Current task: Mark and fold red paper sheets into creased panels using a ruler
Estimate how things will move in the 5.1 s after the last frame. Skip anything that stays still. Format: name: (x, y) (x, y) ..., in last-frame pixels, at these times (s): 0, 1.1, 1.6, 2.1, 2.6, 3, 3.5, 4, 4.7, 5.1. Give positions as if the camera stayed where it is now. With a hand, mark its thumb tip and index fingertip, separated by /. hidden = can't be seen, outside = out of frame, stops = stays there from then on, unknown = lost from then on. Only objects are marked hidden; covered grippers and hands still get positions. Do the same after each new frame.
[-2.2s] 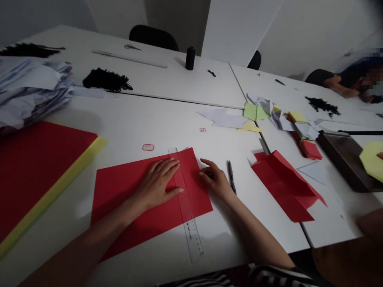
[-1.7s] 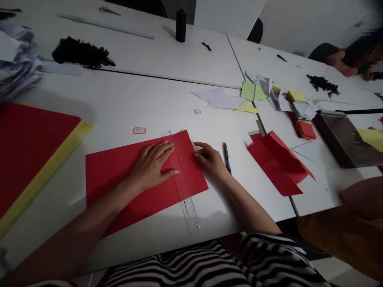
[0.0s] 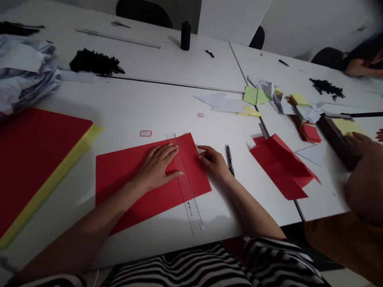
left hand: (182, 172)/(180, 150) (181, 173)/(179, 151) (181, 174)/(178, 152) (174, 172)/(176, 153) (176, 172)/(177, 152) (174, 172)/(178, 151) (176, 172)/(176, 152) (178, 172)/(175, 153) (173, 174)/(174, 152) (175, 173)/(174, 151)
right hand: (200, 158)/(197, 148) (199, 164)/(197, 143) (194, 162)/(185, 147) (186, 166)/(178, 153) (191, 168)/(178, 157) (196, 180)/(183, 168) (206, 207)/(192, 199) (198, 182)/(193, 182) (182, 144)/(179, 146) (179, 138)/(175, 139)

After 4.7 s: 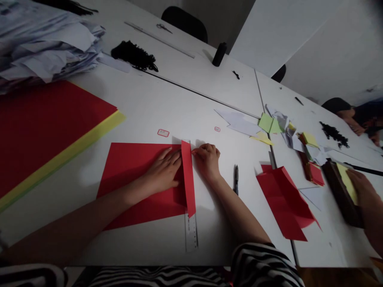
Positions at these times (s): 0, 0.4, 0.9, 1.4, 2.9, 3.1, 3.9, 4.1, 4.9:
red paper sheet: (154, 185) (154, 183) (155, 184) (155, 184) (156, 185) (156, 185) (159, 187) (159, 186) (175, 180)
clear plastic ruler: (189, 195) (189, 193) (190, 194) (189, 193) (190, 192) (190, 192) (192, 196) (190, 196) (178, 196)
left hand: (179, 178)/(186, 157) (182, 178)/(187, 156) (178, 176)/(187, 156) (178, 177)/(186, 157) (179, 176)/(187, 157) (179, 176)/(188, 156) (188, 180)/(192, 162) (189, 182)/(190, 164) (179, 181)/(184, 161)
right hand: (196, 151)/(192, 152) (194, 144)/(190, 145) (195, 170)/(189, 162) (195, 158)/(190, 153) (203, 206)/(195, 195) (205, 218)/(196, 206) (197, 178)/(201, 162) (197, 168)/(197, 166) (216, 166)/(214, 169)

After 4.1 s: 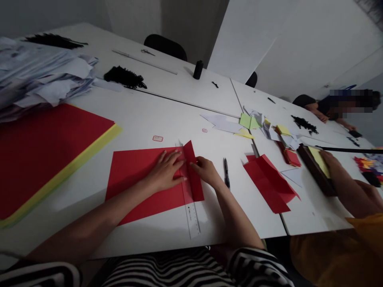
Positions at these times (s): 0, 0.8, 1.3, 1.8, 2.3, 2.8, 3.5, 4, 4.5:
red paper sheet: (159, 184) (173, 178) (174, 176) stops
clear plastic ruler: (188, 190) (177, 191) stops
left hand: (185, 178)/(185, 163) (177, 178)/(179, 161) (175, 178)/(178, 161) (177, 178)/(180, 161) (177, 177)/(181, 161) (176, 178)/(180, 161) (176, 179)/(180, 161) (177, 182)/(180, 161) (177, 182)/(179, 161)
right hand: (191, 164)/(191, 163) (207, 160)/(206, 164) (208, 160)/(207, 163) (208, 160)/(207, 164) (208, 160)/(207, 164) (207, 160)/(207, 164) (207, 160)/(206, 164) (208, 161)/(207, 164) (209, 158)/(206, 161)

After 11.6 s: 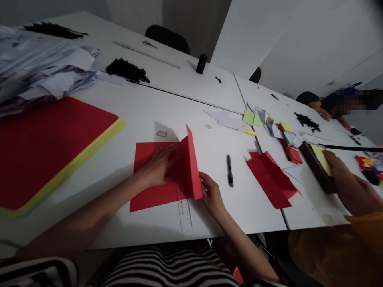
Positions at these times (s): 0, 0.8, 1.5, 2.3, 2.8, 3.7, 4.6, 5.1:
red paper sheet: (175, 172) (181, 170) (185, 167) stops
right hand: (199, 180)/(193, 172) (208, 154)/(204, 157) (212, 154)/(208, 156) stops

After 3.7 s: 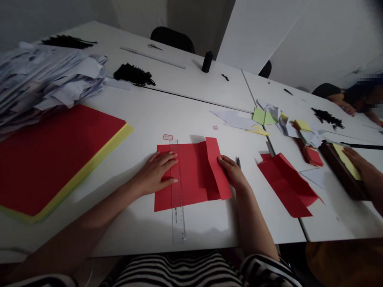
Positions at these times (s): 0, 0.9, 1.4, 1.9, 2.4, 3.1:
red paper sheet: (192, 173) (193, 173) (194, 172) (193, 173) (193, 172) (183, 174)
left hand: (177, 179)/(179, 163) (177, 181)/(180, 162) (177, 181)/(180, 162) (177, 181)/(180, 162) (176, 182)/(179, 163) (166, 181)/(178, 164)
right hand: (220, 158)/(215, 160) (220, 158)/(216, 160) (221, 158)/(216, 159) (220, 158)/(216, 159) (221, 155)/(212, 160) (199, 167)/(196, 162)

